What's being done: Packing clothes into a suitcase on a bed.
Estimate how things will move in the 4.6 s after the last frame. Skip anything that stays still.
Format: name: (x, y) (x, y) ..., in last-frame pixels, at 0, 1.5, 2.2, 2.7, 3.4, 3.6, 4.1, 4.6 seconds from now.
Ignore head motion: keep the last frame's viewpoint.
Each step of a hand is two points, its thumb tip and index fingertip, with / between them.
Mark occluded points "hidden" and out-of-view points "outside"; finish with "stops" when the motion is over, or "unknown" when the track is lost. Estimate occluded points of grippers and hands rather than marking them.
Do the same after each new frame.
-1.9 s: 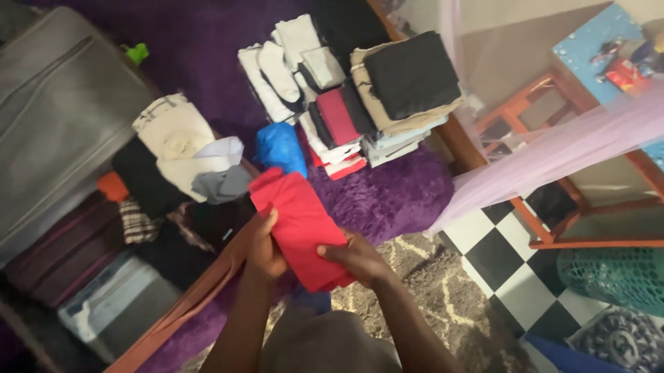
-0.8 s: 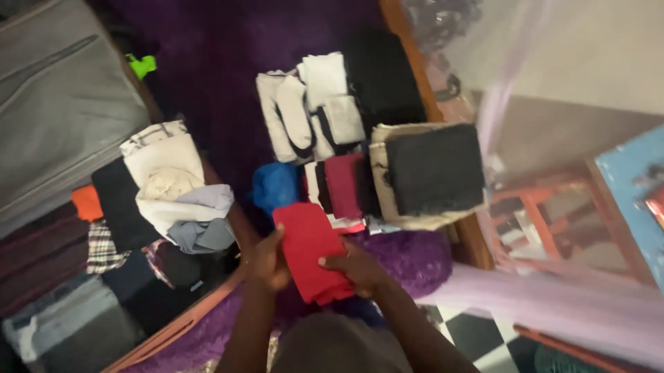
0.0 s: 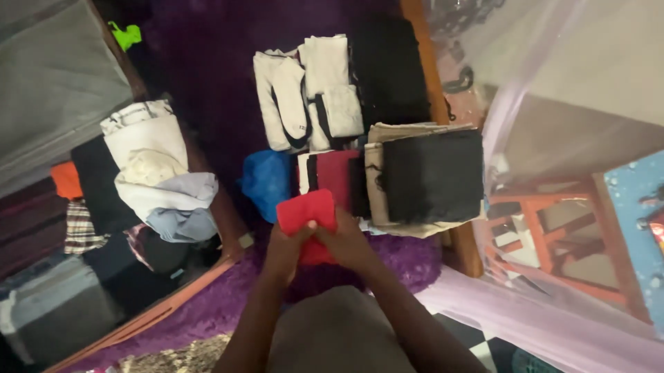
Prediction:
folded red cloth: (309, 220) (298, 184) (319, 167) (331, 170) (333, 171) (335, 174) (325, 148) (325, 148)
left hand: (307, 223)/(307, 209) (295, 187)/(291, 172) (309, 172)/(313, 162) (330, 177)/(317, 168) (335, 176)/(307, 167) (331, 173)/(310, 166) (367, 184)/(352, 151) (365, 192)/(354, 159)
right hand: (311, 225)/(315, 210) (360, 175)/(352, 173) (368, 171)/(359, 174) (378, 176)/(366, 174) (353, 171)/(344, 143) (379, 163)/(397, 135) (407, 170)/(437, 151) (410, 172)/(439, 152)

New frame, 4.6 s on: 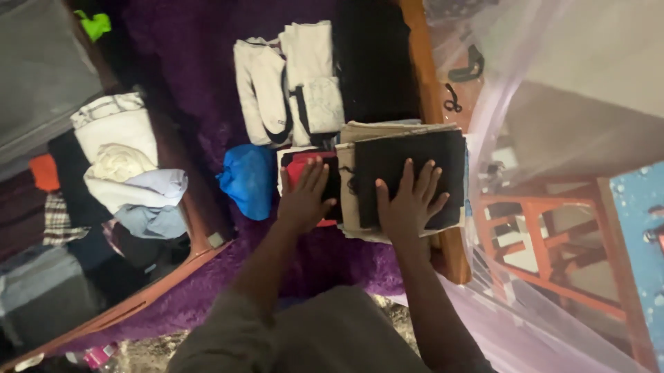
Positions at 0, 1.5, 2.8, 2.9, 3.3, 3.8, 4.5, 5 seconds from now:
folded light blue jeans: (47, 295) (47, 295) (47, 295) (47, 295) (63, 259) (16, 261) outside outside
left hand: (335, 200)/(324, 165) outside outside/(6, 308) outside outside/(3, 285) outside outside outside
right hand: (379, 182)/(412, 161) outside (27, 292)/(37, 280) (51, 286)/(61, 274) (144, 256)/(148, 252) (51, 263)/(63, 249) outside outside

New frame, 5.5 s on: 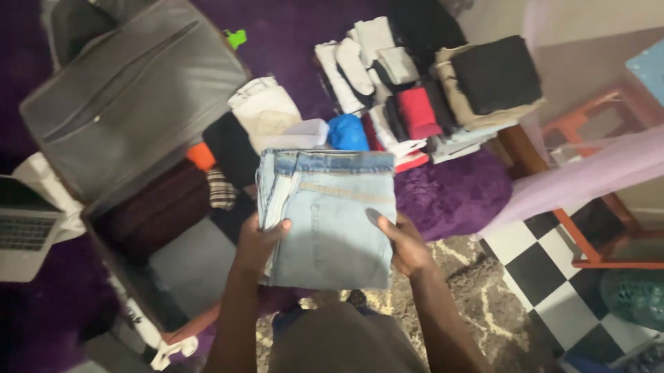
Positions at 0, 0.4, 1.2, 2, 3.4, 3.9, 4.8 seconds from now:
folded light blue jeans: (328, 219) (417, 201) (441, 153) (480, 112) (500, 85) (495, 57) (495, 57)
left hand: (287, 224)/(285, 215) (399, 199)/(383, 179) (459, 144)/(454, 128) (490, 73)/(474, 75) (492, 73)/(470, 79) (430, 129)/(415, 132) (307, 231)/(308, 228)
right hand: (379, 216)/(368, 211) (479, 221)/(481, 203) (535, 128)/(529, 128) (568, 56)/(559, 63) (583, 32)/(594, 18) (507, 55)/(504, 48) (365, 150)/(360, 148)

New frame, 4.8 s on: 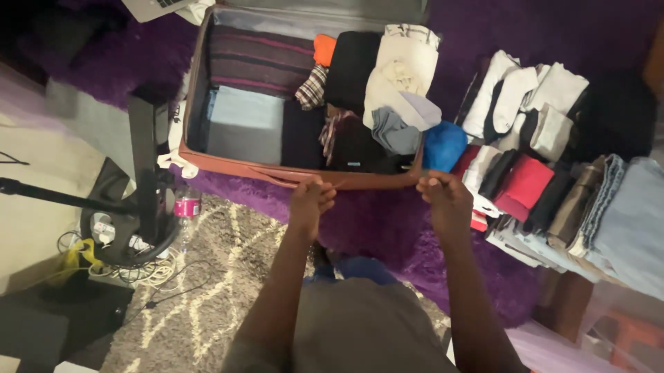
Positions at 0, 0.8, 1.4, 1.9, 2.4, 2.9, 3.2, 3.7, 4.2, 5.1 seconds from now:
folded pale blue-grey jeans: (245, 126) (245, 126) (245, 126) (274, 121) (267, 118) (273, 105) (272, 95) (265, 89) (269, 96) (285, 39)
left hand: (320, 181)/(323, 179) (294, 134)/(288, 133) (257, 120)/(241, 116) (257, 139)/(252, 139) (252, 121)/(227, 118) (266, 123)/(261, 117) (279, 118)/(274, 112) (279, 115)/(274, 104) (259, 105)/(252, 108) (262, 22)/(252, 14)
right hand: (432, 179)/(431, 173) (341, 96)/(337, 97) (313, 88)/(313, 86) (311, 99)/(313, 102) (307, 99)/(309, 106) (304, 111)/(305, 116) (303, 111)/(303, 115) (309, 112)/(309, 117) (308, 111)/(307, 115) (297, 63)/(298, 51)

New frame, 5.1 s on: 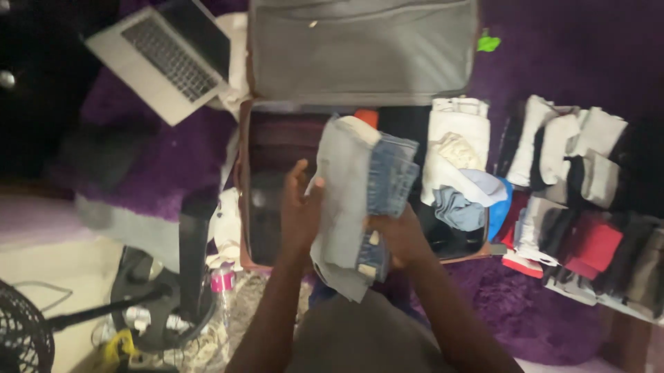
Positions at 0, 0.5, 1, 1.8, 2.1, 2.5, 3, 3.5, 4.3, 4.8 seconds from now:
folded pale blue-grey jeans: (358, 205) (400, 254) outside (535, 319) (550, 332) outside outside outside outside outside
left hand: (326, 180)/(310, 164) (446, 235)/(445, 212) outside (556, 343)/(542, 312) (599, 346)/(578, 325) outside outside outside outside (572, 329)/(563, 316)
right hand: (368, 220)/(364, 201) (502, 278)/(553, 255) outside outside outside outside outside outside outside outside

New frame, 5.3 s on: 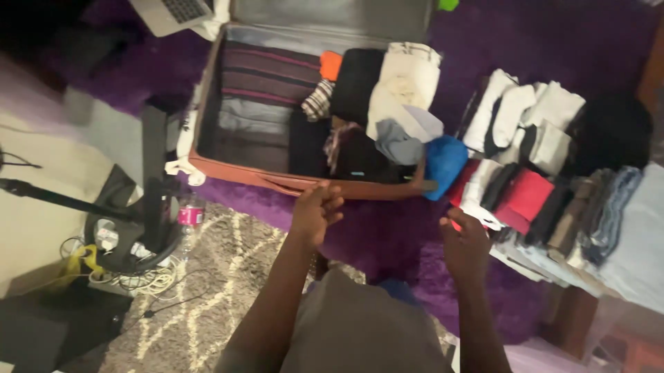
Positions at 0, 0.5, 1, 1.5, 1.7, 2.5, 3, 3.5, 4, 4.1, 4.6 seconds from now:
plaid checked cloth: (319, 100) (319, 100) (319, 100) (319, 100) (319, 100) (319, 100) (319, 100) (319, 100) (311, 71) (317, 62) (322, 65)
folded dark navy garment: (308, 145) (308, 145) (308, 145) (308, 145) (308, 145) (314, 120) (316, 115) (305, 108) (297, 76) stops
left hand: (322, 186)/(329, 184) (262, 196)/(270, 190) (244, 165)/(250, 159) (262, 117)/(267, 119) (265, 104)/(276, 104) (314, 94)/(309, 91) (319, 104)/(319, 97) (297, 68)/(293, 72) (309, 75)/(310, 86) (310, 74)/(313, 81) (326, 75)/(328, 83)
right hand: (444, 220)/(453, 213) (379, 163)/(376, 159) (371, 116)/(365, 116) (346, 111)/(337, 115) (320, 128)/(320, 130) (307, 147)/(314, 148) (299, 145)/(307, 147) (301, 139)/(312, 141) (305, 92)/(308, 91) (305, 86)/(316, 77) (310, 81)/(321, 69)

